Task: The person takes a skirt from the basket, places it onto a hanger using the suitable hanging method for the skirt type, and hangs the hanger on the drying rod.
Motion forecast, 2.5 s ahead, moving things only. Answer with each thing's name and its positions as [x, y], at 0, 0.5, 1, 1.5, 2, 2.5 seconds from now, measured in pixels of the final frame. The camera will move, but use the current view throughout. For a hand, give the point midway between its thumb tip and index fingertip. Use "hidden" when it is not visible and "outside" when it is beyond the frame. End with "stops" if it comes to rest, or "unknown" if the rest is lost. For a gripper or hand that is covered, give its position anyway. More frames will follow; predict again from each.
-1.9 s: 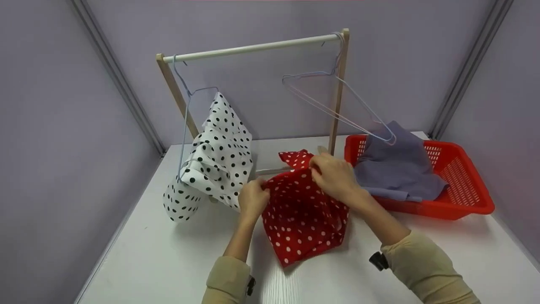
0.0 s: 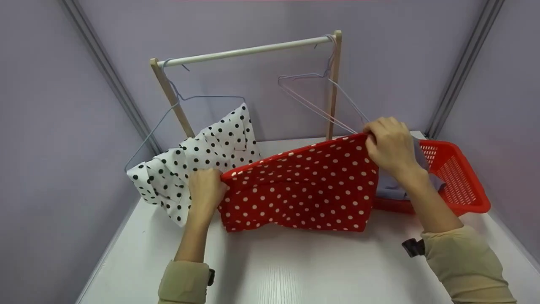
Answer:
red polka-dot skirt: hidden [304, 214] [294, 215] [290, 216] [292, 218] [296, 204]

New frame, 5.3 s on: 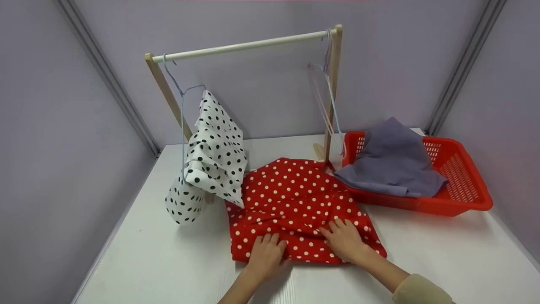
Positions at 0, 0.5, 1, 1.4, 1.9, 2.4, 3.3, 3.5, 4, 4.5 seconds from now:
red polka-dot skirt: [298, 213] [295, 213] [295, 214] [303, 200] [304, 199] [304, 196] [302, 210] [300, 216] stops
left hand: [284, 255] [280, 252] [280, 255] [301, 245] [291, 221] [289, 229] [276, 241] [270, 247] [270, 244] [269, 232]
right hand: [322, 236] [327, 222] [328, 219] [333, 199] [309, 208] [314, 209] [326, 228] [323, 233] stops

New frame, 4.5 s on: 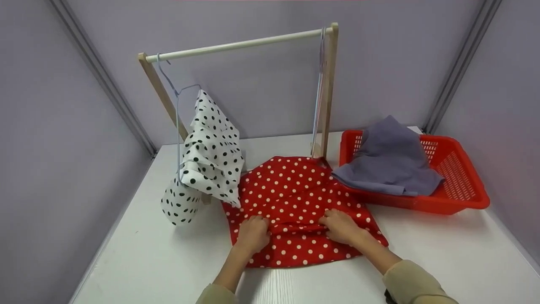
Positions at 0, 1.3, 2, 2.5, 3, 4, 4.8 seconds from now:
pink wire hanger: [319, 100] [319, 100] [319, 100] [319, 100] [318, 115] [319, 107] [316, 93]
left hand: [268, 230] [309, 130] [302, 127] [297, 136] [290, 144] [307, 146] [305, 130]
right hand: [322, 230] [326, 229] [325, 233] [319, 244] [311, 255] [318, 245] [323, 237]

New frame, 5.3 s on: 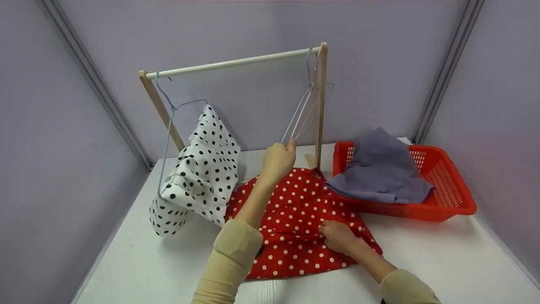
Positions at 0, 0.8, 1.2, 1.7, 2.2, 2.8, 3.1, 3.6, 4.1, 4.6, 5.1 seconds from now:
pink wire hanger: [306, 111] [281, 158] [270, 204] [239, 194] [235, 191] [229, 194] [226, 194] [227, 196] [224, 197] [221, 195] [209, 192]
left hand: [290, 151] [248, 220] [234, 251] [220, 242] [219, 241] [219, 239] [218, 242] [218, 243] [216, 244] [212, 246] [205, 244]
right hand: [322, 237] [319, 243] [319, 243] [319, 244] [317, 243] [261, 259] [242, 286] [248, 269] [250, 259] [260, 238] [275, 219]

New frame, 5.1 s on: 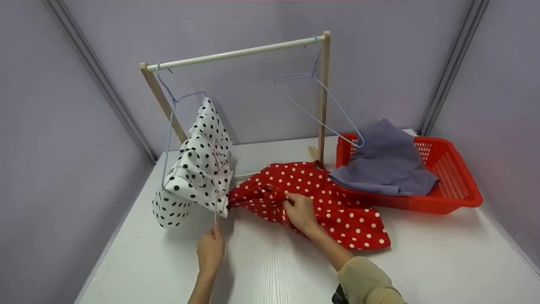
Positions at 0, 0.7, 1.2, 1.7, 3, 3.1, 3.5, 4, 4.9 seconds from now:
red polka-dot skirt: [312, 203] [313, 201] [313, 201] [313, 202] [313, 204] [313, 204] [316, 203] [301, 215] [295, 228]
pink wire hanger: [218, 182] [220, 179] [219, 179] [219, 180] [228, 183] [228, 183] [232, 185] [238, 192] [247, 206]
left hand: [217, 232] [219, 233] [220, 233] [219, 232] [232, 234] [232, 234] [235, 234] [244, 234] [238, 248]
right hand: [284, 203] [288, 197] [288, 199] [288, 198] [283, 204] [283, 203] [285, 193] [256, 222] [253, 233]

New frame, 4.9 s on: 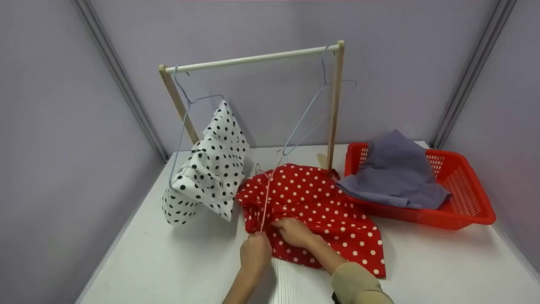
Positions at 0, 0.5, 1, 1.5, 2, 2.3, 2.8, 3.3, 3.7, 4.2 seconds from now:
red polka-dot skirt: [311, 216] [312, 216] [312, 216] [313, 216] [314, 219] [318, 206] [314, 207] [299, 234] [295, 236] [294, 236]
pink wire hanger: [266, 198] [271, 200] [269, 207] [277, 211] [292, 211] [302, 198] [313, 197] [295, 225] stops
left hand: [262, 239] [262, 243] [253, 227] [251, 211] [249, 211] [255, 219] [248, 226] [243, 238] [270, 245] [294, 250]
right hand: [272, 225] [276, 196] [268, 200] [277, 195] [290, 189] [295, 177] [303, 178] [292, 202] [296, 202] [299, 200]

